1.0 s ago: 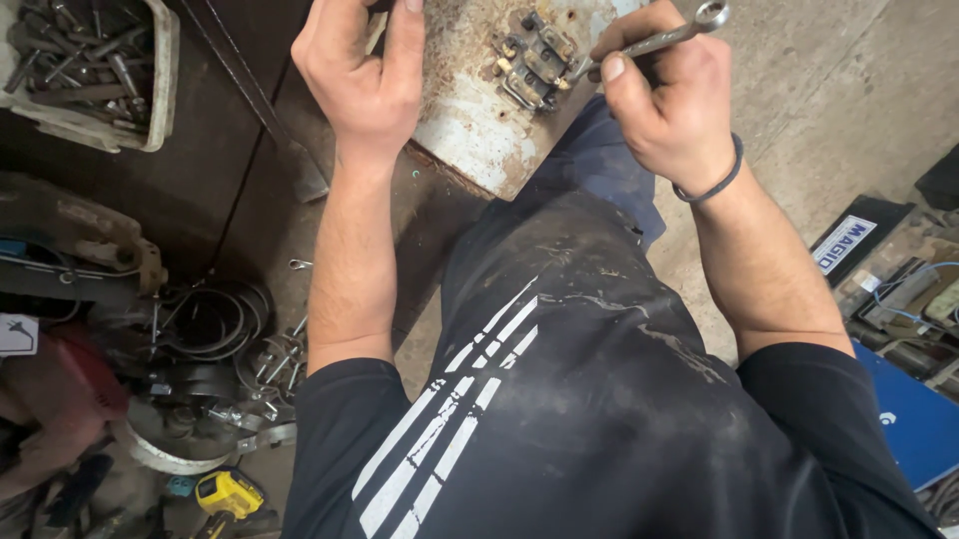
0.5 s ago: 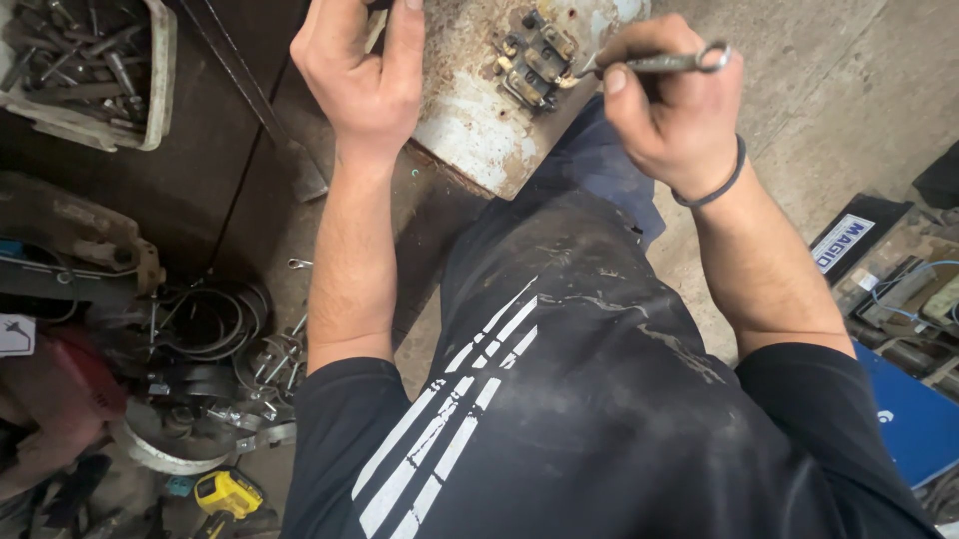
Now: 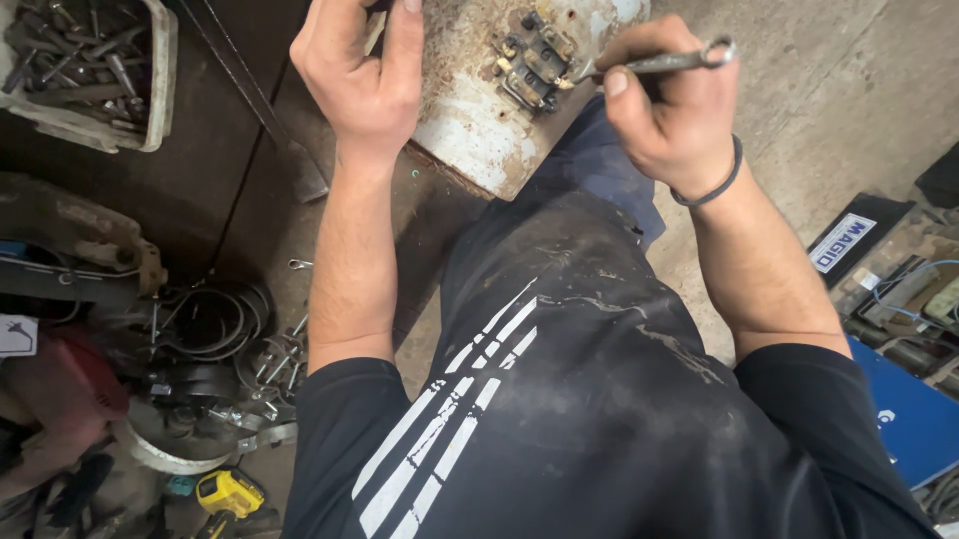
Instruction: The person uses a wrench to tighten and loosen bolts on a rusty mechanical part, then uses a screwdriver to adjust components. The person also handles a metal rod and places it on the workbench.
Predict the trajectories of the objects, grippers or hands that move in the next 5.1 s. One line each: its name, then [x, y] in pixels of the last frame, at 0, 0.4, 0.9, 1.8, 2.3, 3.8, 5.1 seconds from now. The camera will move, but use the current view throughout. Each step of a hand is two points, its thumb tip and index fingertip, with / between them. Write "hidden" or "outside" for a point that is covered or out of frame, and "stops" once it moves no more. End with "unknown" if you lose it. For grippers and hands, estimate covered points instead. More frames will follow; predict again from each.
silver combination wrench: [653, 64] [640, 69] [720, 73] outside outside hidden hidden
left hand: outside outside outside outside [510, 11]/[432, 40] outside outside
right hand: [628, 72]/[619, 66] [608, 71]/[607, 65] [713, 67]/[682, 72] outside outside outside outside

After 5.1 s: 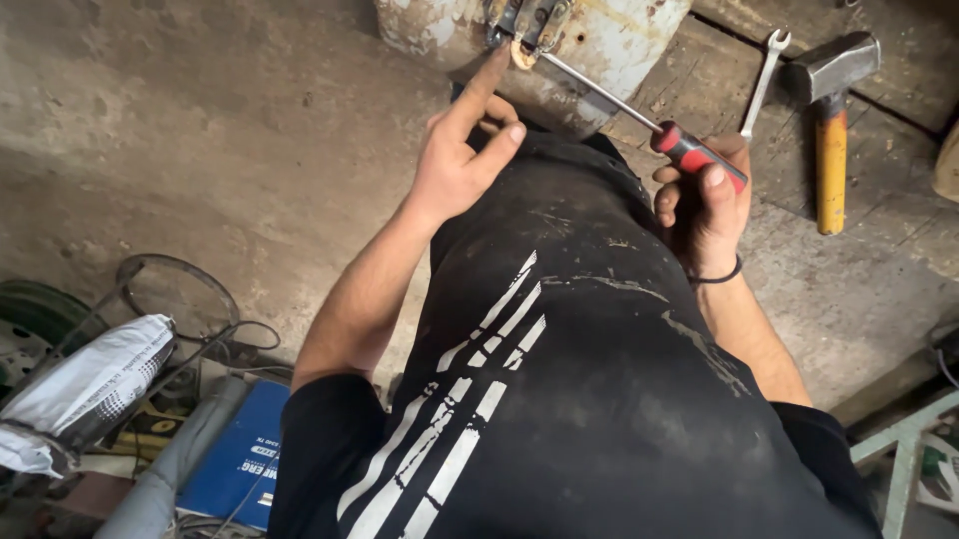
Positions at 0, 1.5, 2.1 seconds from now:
red and black screwdriver: [656, 129] [674, 156] [601, 136]
left hand: [519, 131]/[500, 47] [507, 117]/[499, 62] [490, 89]/[474, 30]
right hand: [720, 168]/[707, 155] [751, 195]/[742, 182] [694, 183]/[692, 169]

